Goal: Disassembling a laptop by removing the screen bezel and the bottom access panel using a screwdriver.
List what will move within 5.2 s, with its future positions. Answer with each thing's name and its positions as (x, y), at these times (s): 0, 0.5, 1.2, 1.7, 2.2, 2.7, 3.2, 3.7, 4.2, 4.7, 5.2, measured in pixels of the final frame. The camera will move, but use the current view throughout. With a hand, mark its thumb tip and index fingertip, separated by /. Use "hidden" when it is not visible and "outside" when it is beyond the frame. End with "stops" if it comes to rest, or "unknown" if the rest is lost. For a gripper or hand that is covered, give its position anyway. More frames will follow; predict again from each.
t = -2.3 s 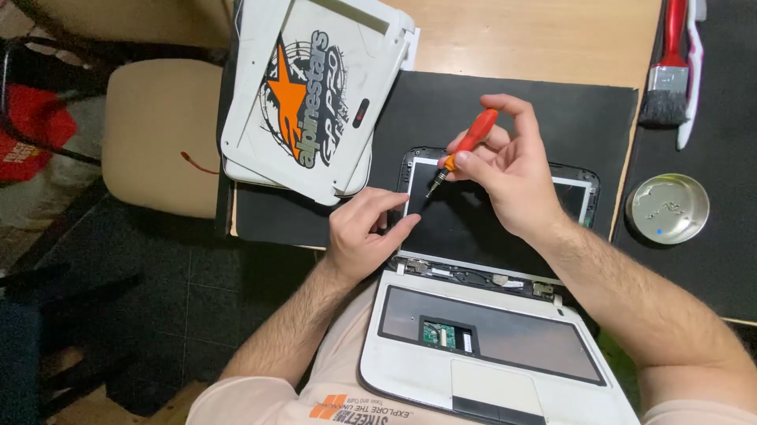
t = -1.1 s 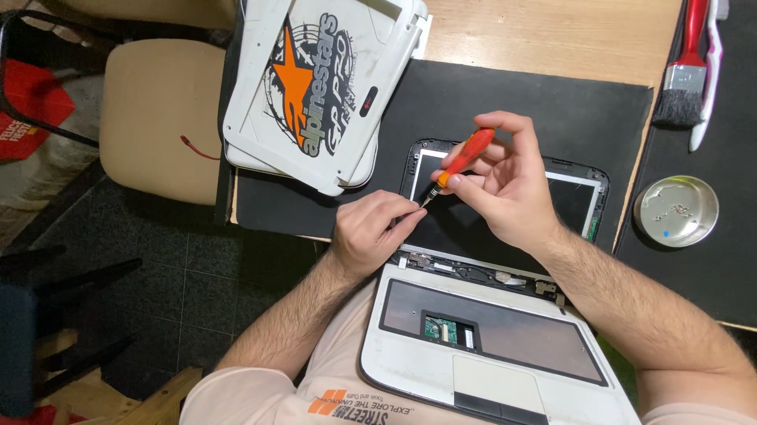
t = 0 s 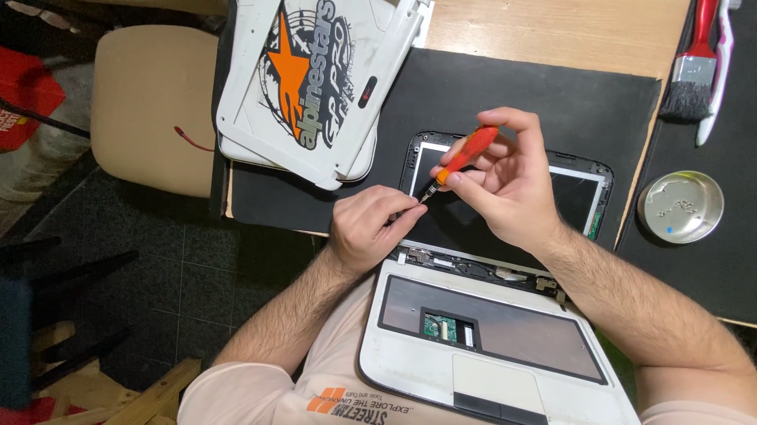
red and orange screwdriver: (459, 162) (459, 163) (455, 106) (444, 108) (448, 113) (414, 199) (408, 206) (408, 208) (407, 211) (397, 233) (398, 243)
left hand: (425, 204)/(412, 204) (426, 205)/(413, 205) (436, 193)/(421, 159) (420, 177)/(422, 155) (384, 214)/(399, 186) (388, 239)/(390, 237) (382, 249)/(393, 243) (385, 249)/(398, 241) (383, 249)/(398, 241) (385, 249)/(394, 243) (384, 246)/(384, 247)
right hand: (450, 178)/(480, 124) (450, 180)/(481, 126) (447, 123)/(483, 67) (440, 121)/(464, 75) (443, 126)/(472, 77) (416, 215)/(428, 165) (412, 219)/(417, 177) (410, 221)/(416, 182) (409, 223)/(413, 188) (400, 239)/(395, 227) (399, 257)/(386, 251)

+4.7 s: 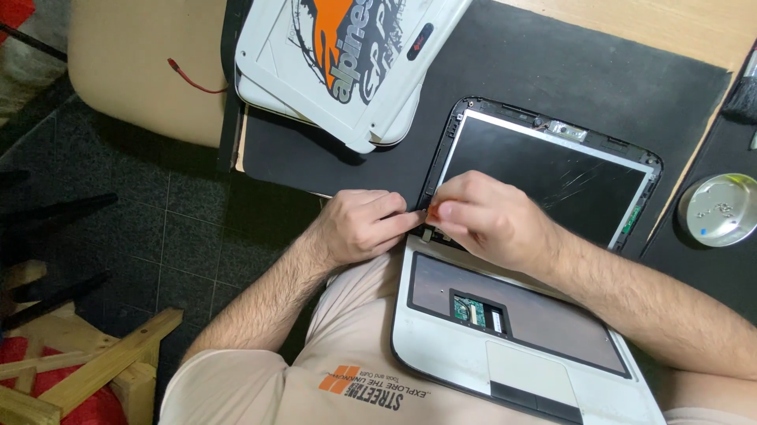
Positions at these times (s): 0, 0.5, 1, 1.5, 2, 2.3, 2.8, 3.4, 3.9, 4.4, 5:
red and orange screwdriver: (435, 211) (433, 222) (422, 221) (422, 224) (427, 217) (428, 224) (600, 227) outside outside outside outside
left hand: (413, 226)/(420, 220) (413, 223)/(409, 223) (416, 215)/(414, 208) (418, 208)/(419, 207) (417, 208)/(412, 207) (416, 208)/(423, 201) (411, 208)/(429, 195) (418, 211)/(431, 184) (434, 212)/(451, 179) (479, 155)/(478, 157) (484, 154)/(484, 151)
right hand: (436, 218)/(437, 205) (430, 237)/(421, 230) (421, 237)/(415, 227) (420, 239)/(417, 232) (422, 234)/(420, 224) (425, 240)/(424, 229) (441, 228)/(418, 216) outside outside outside outside

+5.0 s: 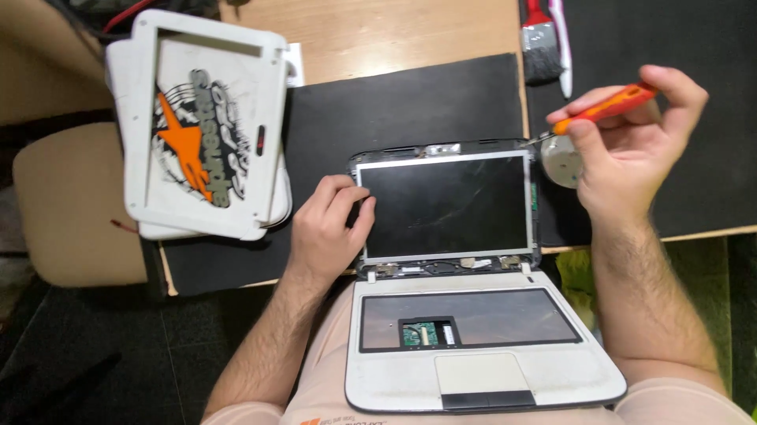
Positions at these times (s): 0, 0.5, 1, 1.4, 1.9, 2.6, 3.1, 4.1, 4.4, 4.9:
red and orange screwdriver: (595, 113) (381, 118) (381, 126) (379, 127) (383, 122) (378, 133) (349, 160) (351, 179) (352, 176) (353, 173)
left hand: (367, 195)/(364, 194) (358, 196)/(358, 192) (360, 195)/(359, 192) (359, 193)/(360, 182) (358, 189)/(362, 173) (367, 195)/(365, 180) (368, 194)/(364, 189) stops
right hand: (572, 112)/(642, 80) (376, 129)/(376, 73) (377, 135)/(376, 90) (377, 135)/(375, 92) (380, 131)/(379, 88) (374, 144)/(375, 96) (348, 181)/(333, 163) (359, 164)/(372, 159) (360, 158)/(368, 162) (361, 157)/(367, 167)

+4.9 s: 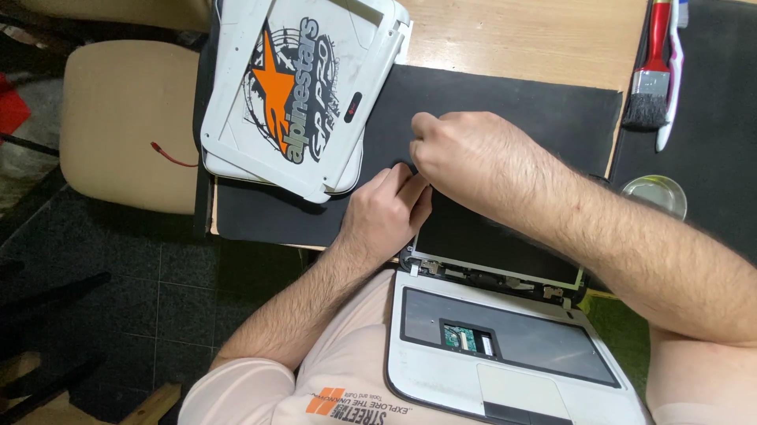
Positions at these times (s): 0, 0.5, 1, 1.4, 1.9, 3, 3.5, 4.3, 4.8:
red and orange screwdriver: (428, 162) (432, 158) (571, 209) (725, 239) (726, 232) (741, 241) (740, 234) (740, 230) (676, 256)
left hand: (429, 187)/(426, 184) (427, 186)/(427, 174) (420, 184)/(429, 161) (497, 220)/(501, 212) (544, 277)/(584, 255) (538, 279)/(585, 263) (528, 274)/(571, 259) (535, 273)/(574, 258) (531, 275)/(563, 272)
right hand: (440, 149)/(441, 160) (464, 154)/(452, 156) (545, 236)/(556, 230) (701, 244)/(749, 239) (703, 226)/(734, 231) (750, 223)/(750, 231) (723, 218)/(754, 226) (723, 214)/outside (663, 246)/(714, 233)

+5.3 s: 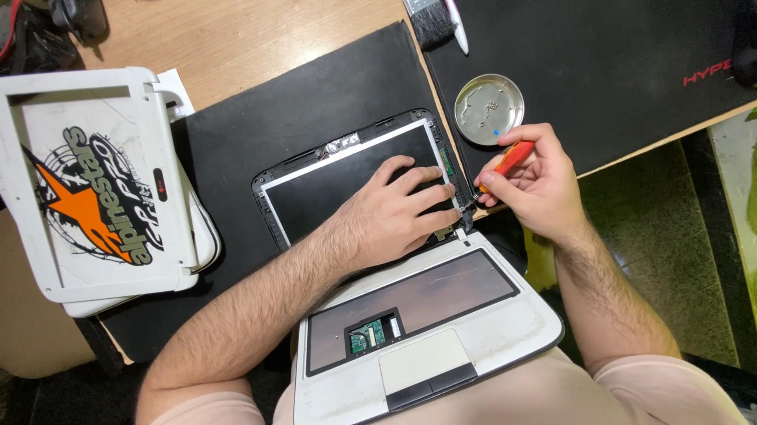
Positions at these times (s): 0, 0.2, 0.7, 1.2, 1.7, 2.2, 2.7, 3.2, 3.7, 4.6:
red and orange screwdriver: (500, 170) (498, 170) (500, 168) (507, 165) (504, 177) (483, 207) (462, 212) (462, 213) hidden hidden
right hand: (484, 175)/(502, 140) (483, 174)/(500, 140) (483, 175)/(500, 139) (491, 170)/(510, 132) (487, 189)/(509, 141) (469, 212)/(478, 202) (512, 219)/(504, 228) (473, 212)/(500, 221) (465, 217)/(500, 221) (500, 205)/(495, 223)

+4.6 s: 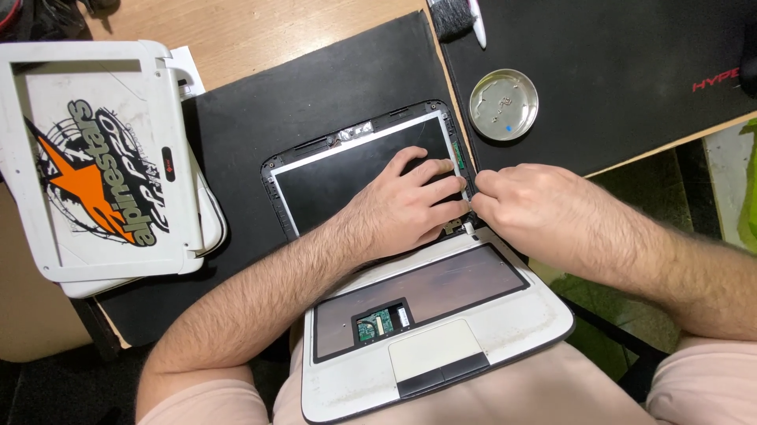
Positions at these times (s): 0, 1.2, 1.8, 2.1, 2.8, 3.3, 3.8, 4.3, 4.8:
white screen bezel: (95, 161) (95, 161) (95, 161) (104, 167) (355, 141) (367, 173) (370, 189) (370, 190) (383, 192)
left hand: (444, 216)/(460, 206) (305, 254)/(294, 235) (222, 244)/(195, 244) (211, 238)/(177, 235) (333, 254)/(305, 226) (310, 275)/(291, 241) (312, 280)/(297, 256) (316, 278)/(296, 244) (316, 277)/(300, 276)
right hand: (511, 201)/(506, 219) (551, 119)/(543, 112) (480, 178)/(482, 175) (475, 182)/(474, 178) (481, 185)/(486, 133) (482, 204)/(486, 165) (477, 205)/(480, 184) (477, 208)/(475, 178) (491, 215)/(483, 180)

